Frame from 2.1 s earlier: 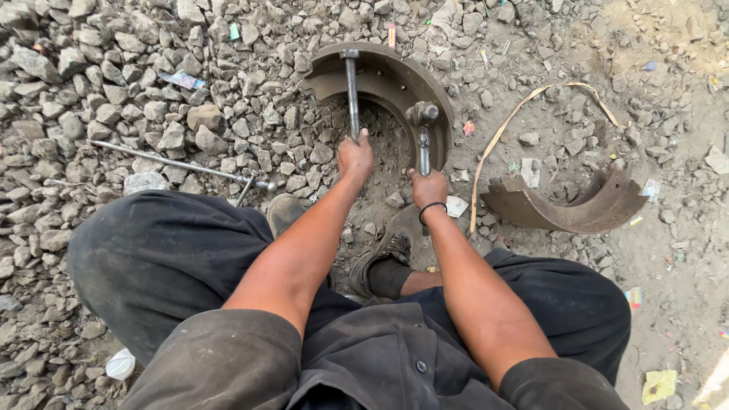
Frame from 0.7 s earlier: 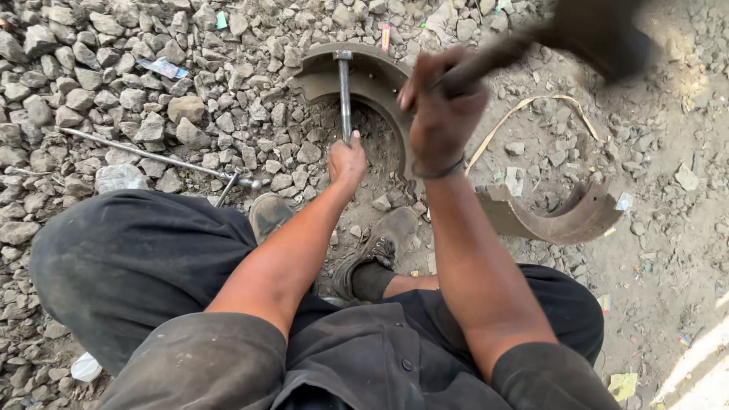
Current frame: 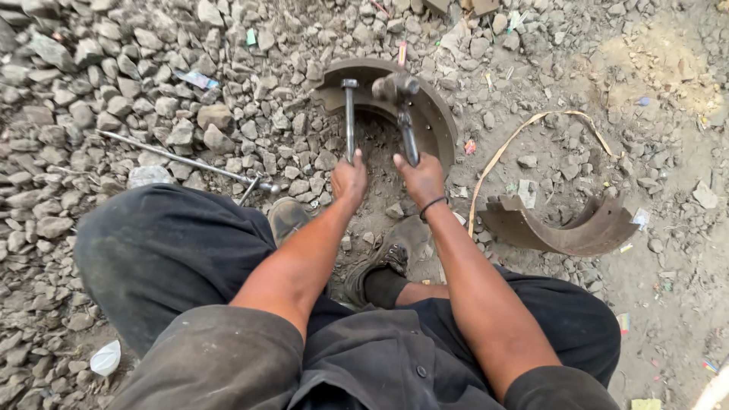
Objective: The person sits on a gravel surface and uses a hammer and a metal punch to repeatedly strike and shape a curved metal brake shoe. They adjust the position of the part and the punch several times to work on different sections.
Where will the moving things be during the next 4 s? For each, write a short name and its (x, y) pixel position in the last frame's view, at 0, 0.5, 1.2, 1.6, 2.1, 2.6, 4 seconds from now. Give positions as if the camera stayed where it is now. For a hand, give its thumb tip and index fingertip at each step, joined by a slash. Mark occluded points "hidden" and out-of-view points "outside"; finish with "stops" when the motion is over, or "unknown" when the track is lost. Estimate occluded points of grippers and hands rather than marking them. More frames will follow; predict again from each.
ball-peen hammer with metal handle: (404, 117) (395, 134) (396, 137) (389, 120) (396, 114) (480, 114) (368, 94)
bolt-shaped metal punch: (350, 129) (351, 118) (356, 114) (355, 116) (352, 115) (352, 112) (343, 124)
left hand: (358, 150)/(354, 163) (360, 142)/(358, 159) (366, 141)/(366, 161) (366, 143)/(369, 161) (367, 142)/(368, 160) (366, 143)/(364, 162) (364, 147)/(361, 163)
right hand: (393, 156)/(409, 171) (390, 171)/(402, 182) (390, 175)/(403, 188) (385, 163)/(399, 177) (390, 153)/(398, 165) (419, 88)/(416, 86) (374, 120)/(388, 127)

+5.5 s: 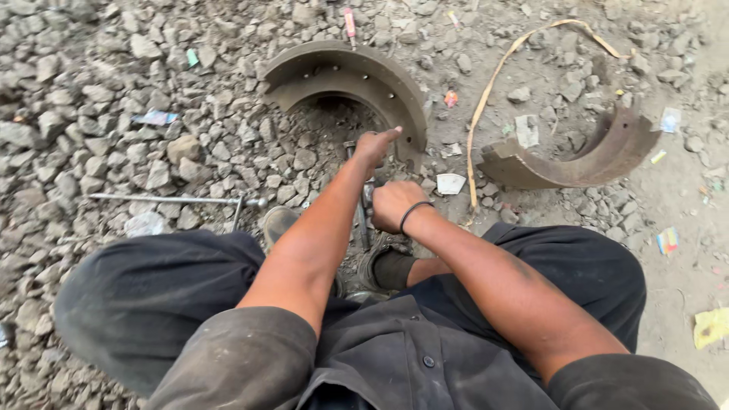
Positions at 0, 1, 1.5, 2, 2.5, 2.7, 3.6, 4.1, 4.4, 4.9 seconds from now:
ball-peen hammer with metal handle: (371, 197) (373, 191) (374, 193) (372, 199) (369, 188) (371, 189) (382, 198) (390, 200) (392, 200) (382, 180)
bolt-shaped metal punch: (361, 211) (361, 211) (361, 211) (361, 211) (361, 211) (361, 211) (361, 211) (357, 190) (351, 183) (368, 186)
grey-brown curved brake shoe: (359, 80) (347, 55) (373, 84) (366, 80) (362, 50) (366, 49) (347, 67) stops
left hand: (402, 128)/(390, 141) (386, 116)/(377, 115) (336, 84)/(329, 92) (359, 138)/(364, 139) (322, 88)/(320, 90) (298, 73)/(293, 70) (342, 164)/(329, 161) (357, 209)/(351, 209) (347, 197)/(335, 197) (334, 146)/(308, 156)
right hand: (383, 214)/(389, 210) (377, 212)/(390, 204) (377, 214)/(391, 208) (374, 218)/(389, 209) (372, 214)/(383, 207) (376, 214)/(388, 208) (394, 210)/(405, 200) (415, 212)/(418, 207) (426, 212)/(427, 204) (392, 198)/(402, 196)

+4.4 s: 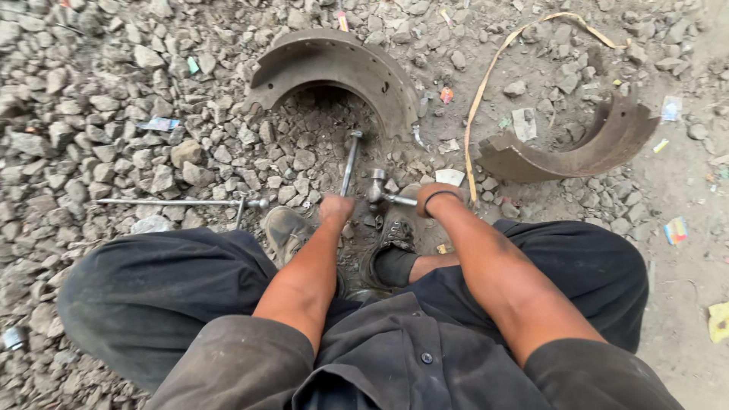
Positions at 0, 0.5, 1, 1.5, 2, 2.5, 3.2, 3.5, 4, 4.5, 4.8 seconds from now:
ball-peen hammer with metal handle: (393, 198) (382, 179) (476, 81) (443, 110) (652, 72) (458, 100) (422, 134) (454, 90) (440, 110) (432, 110) (431, 111)
bolt-shaped metal punch: (347, 177) (351, 158) (354, 147) (364, 127) (347, 121) (339, 140) (358, 169) (343, 161) (353, 136) (349, 121) (354, 118)
left hand: (349, 198)/(337, 198) (332, 145)/(308, 156) (352, 151)/(331, 158) (354, 141)/(334, 146) (354, 140)/(335, 143) (356, 140)/(340, 143) (357, 164)/(351, 162) (355, 167)/(341, 165) (351, 138)/(338, 146) (348, 134)/(337, 153) (352, 133)/(345, 144)
right hand: (427, 209)/(428, 202) (392, 195)/(402, 194) (447, 121)/(457, 135) (427, 147)/(438, 163) (618, 73)/(575, 84) (435, 131)/(441, 143) (416, 157)/(431, 168) (436, 124)/(447, 142) (424, 138)/(437, 157) (420, 142)/(431, 161) (417, 142)/(430, 160)

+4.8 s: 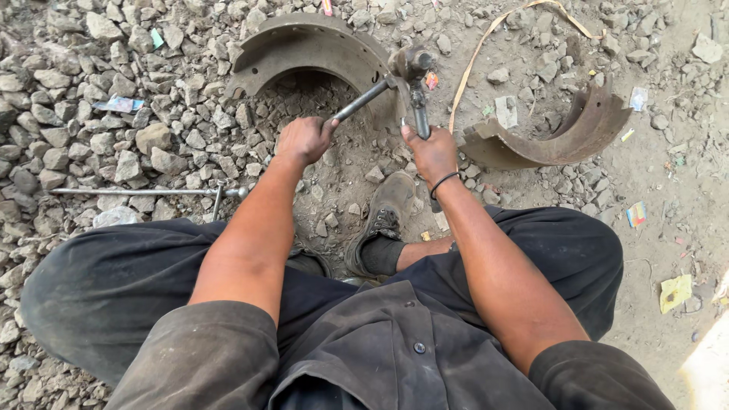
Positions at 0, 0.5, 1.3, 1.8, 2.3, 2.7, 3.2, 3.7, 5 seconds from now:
ball-peen hammer with metal handle: (418, 98) (647, 34) (519, 43) (406, 122) (428, 85) (415, 95) (418, 91) (435, 56) (441, 72)
right hand: (404, 130)/(416, 148) (580, 37)/(535, 40) (472, 69)/(469, 97) (404, 142)/(419, 148) (411, 118)/(423, 137) (404, 129)/(417, 147) (404, 124)/(416, 143) (415, 96)/(422, 121) (423, 86)/(425, 88)

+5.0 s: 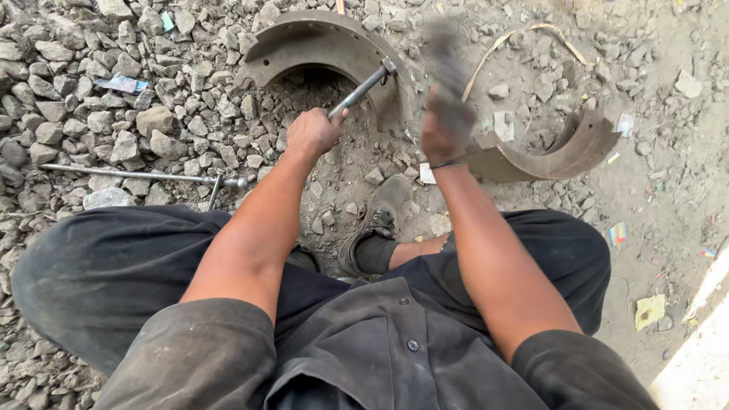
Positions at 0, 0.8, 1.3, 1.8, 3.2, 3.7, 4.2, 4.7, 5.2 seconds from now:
ball-peen hammer with metal handle: (448, 82) (434, 72) (521, 12) (370, 103) (409, 62) (395, 73) (392, 80) (387, 84) (627, 73)
bolt-shaped metal punch: (354, 97) (347, 86) (348, 89) (351, 88) (339, 80) (341, 77) (338, 78) (339, 79) (343, 82)
left hand: (346, 111)/(326, 129) (337, 106)/(324, 127) (341, 109)/(328, 127) (347, 105)/(329, 123) (332, 104)/(323, 126) (334, 102)/(332, 131) stops
right hand: (429, 94)/(431, 96) (414, 103)/(422, 122) (484, 19)/(469, 53) (375, 133)/(388, 140) (392, 101)/(403, 119) (382, 113)/(395, 131) (379, 116)/(394, 136) (376, 116)/(388, 137) (502, 16)/(477, 20)

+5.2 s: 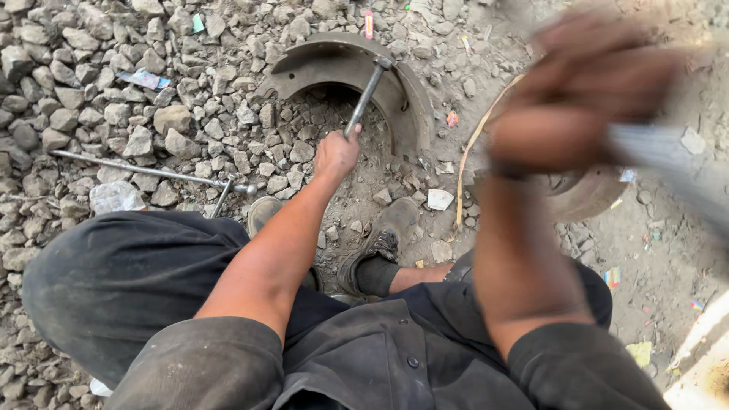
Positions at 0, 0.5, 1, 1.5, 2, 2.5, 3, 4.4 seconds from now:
ball-peen hammer with metal handle: (661, 159) (408, 96) (420, 80) (401, 109) (423, 90) (421, 92) (577, 144) (392, 128)
bolt-shaped metal punch: (363, 102) (361, 100) (364, 103) (360, 108) (363, 94) (362, 94) (364, 98) (347, 92)
right hand: (543, 84)/(517, 82) (395, 135)/(401, 153) (401, 109)/(410, 124) (389, 146)/(400, 164) (403, 130)/(412, 149) (402, 129)/(410, 149) (483, 63)/(465, 80) (376, 151)/(384, 166)

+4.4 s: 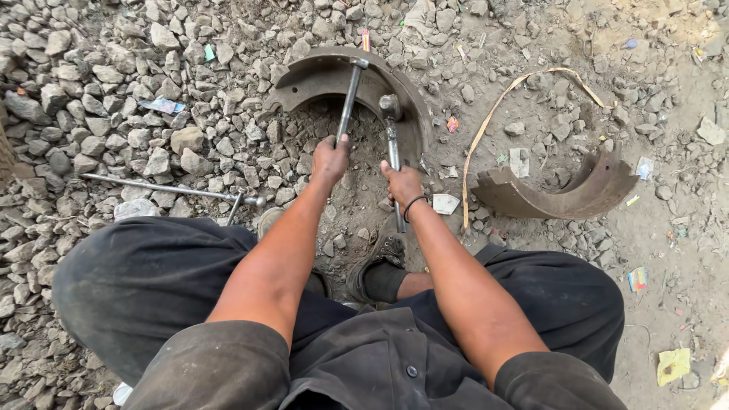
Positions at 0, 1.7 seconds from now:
ball-peen hammer with metal handle: (392, 137) (396, 81)
right hand: (378, 159)/(387, 174) (412, 111)/(420, 124)

